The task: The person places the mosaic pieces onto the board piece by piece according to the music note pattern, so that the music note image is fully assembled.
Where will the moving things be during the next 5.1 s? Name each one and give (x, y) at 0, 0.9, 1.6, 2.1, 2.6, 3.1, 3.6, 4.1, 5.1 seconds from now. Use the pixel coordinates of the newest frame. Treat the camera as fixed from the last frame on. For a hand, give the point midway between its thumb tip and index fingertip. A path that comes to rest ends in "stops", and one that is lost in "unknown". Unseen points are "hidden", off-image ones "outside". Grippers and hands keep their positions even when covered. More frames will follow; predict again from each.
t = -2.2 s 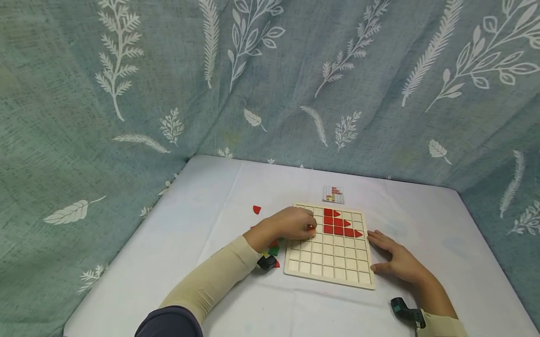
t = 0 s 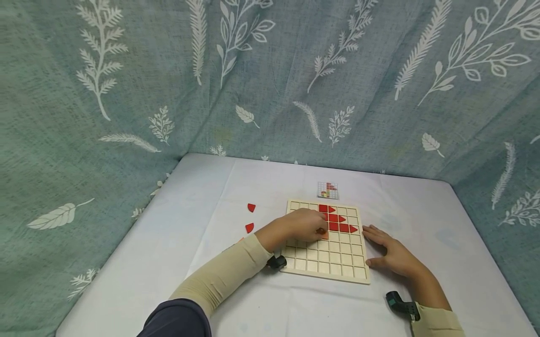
green square tile: hidden hidden (271, 230) (280, 226) (278, 224) (282, 222) (309, 234) (321, 244) (325, 244)
left hand: (311, 235) (276, 228) (261, 230) (272, 227) (269, 226) (273, 224) (297, 235) (307, 244) (316, 250)

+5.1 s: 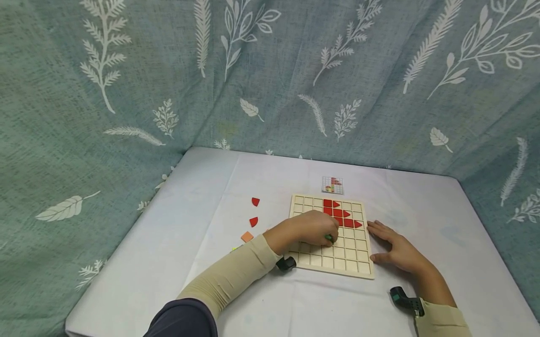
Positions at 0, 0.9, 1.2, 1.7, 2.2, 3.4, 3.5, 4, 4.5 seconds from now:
orange square tile: hidden hidden hidden hidden (263, 237) (296, 232) (301, 232) (317, 242) (328, 252)
left hand: (321, 245) (301, 240) (282, 237) (263, 236) (252, 237) (286, 232) (290, 234) (305, 243) (316, 251)

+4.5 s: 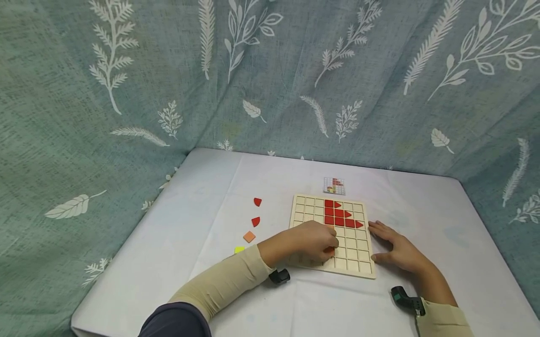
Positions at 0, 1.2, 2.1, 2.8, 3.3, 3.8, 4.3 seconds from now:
left hand: (318, 250) (320, 250) (298, 245) (275, 247) (267, 252) stops

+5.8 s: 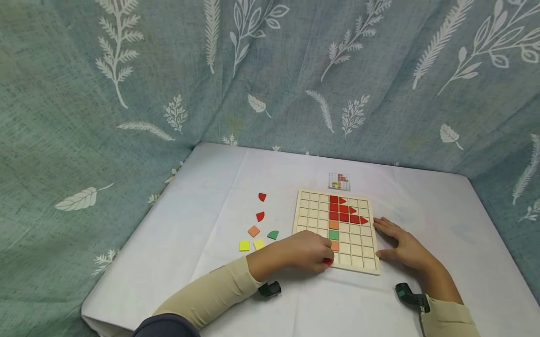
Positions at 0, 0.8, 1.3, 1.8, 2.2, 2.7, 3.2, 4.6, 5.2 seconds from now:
left hand: (315, 263) (321, 258) (324, 259) (324, 259) (324, 259) (324, 259) (319, 254) (260, 238) (247, 244)

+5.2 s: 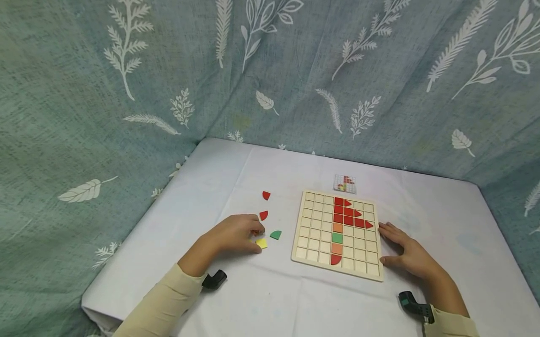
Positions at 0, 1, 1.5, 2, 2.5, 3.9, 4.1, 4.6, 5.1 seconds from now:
red quarter-circle tile: (263, 215) (264, 214) (264, 214) (263, 216) (264, 214) (293, 219) (308, 226) (324, 233) (328, 236)
left hand: (250, 243) (253, 215) (254, 215) (253, 216) (257, 217) (284, 221) (298, 228) (314, 237) (319, 239)

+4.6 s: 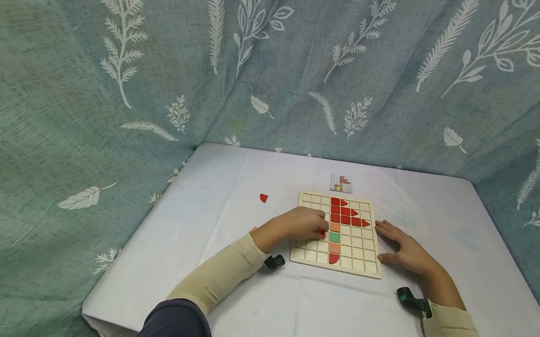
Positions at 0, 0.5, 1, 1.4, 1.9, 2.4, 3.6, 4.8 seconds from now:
left hand: (312, 237) (316, 239) (313, 238) (312, 236) (311, 236) (313, 241) (275, 212) (251, 196)

